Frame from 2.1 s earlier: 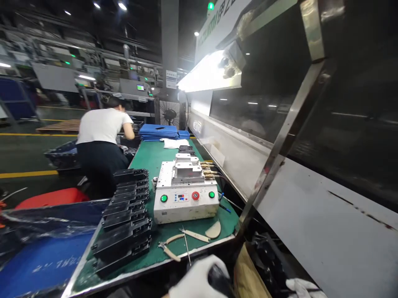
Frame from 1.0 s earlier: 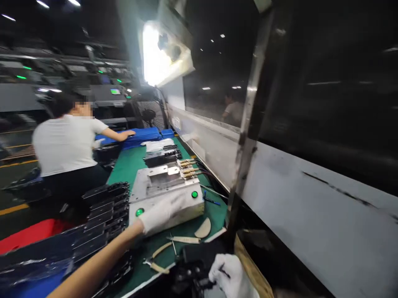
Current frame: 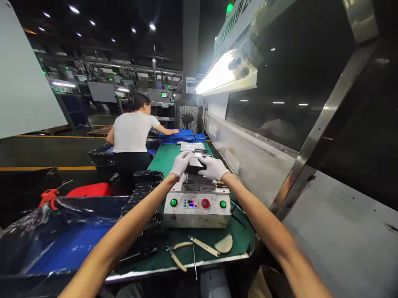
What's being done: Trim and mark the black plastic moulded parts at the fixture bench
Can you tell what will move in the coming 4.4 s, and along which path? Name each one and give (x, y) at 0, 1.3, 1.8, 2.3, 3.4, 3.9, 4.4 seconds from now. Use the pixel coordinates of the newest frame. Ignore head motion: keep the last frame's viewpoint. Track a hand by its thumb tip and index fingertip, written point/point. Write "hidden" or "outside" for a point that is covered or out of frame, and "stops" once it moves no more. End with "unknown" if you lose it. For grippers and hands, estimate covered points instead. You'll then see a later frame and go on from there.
black plastic moulded part: (196, 164) (200, 176) stops
thin metal rod: (195, 258) (195, 258) (195, 258) (195, 258) hidden hidden (217, 228)
right hand: (201, 176)/(200, 159) (199, 154)/(201, 156) unknown

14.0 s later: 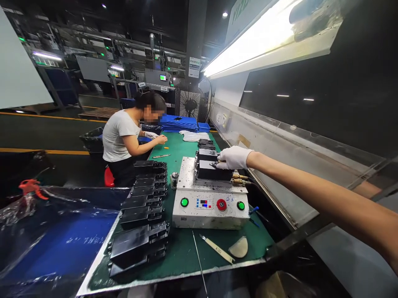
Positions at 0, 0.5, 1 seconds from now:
right hand: (217, 167)/(222, 164) (217, 166)/(221, 164) (219, 176)/(222, 179)

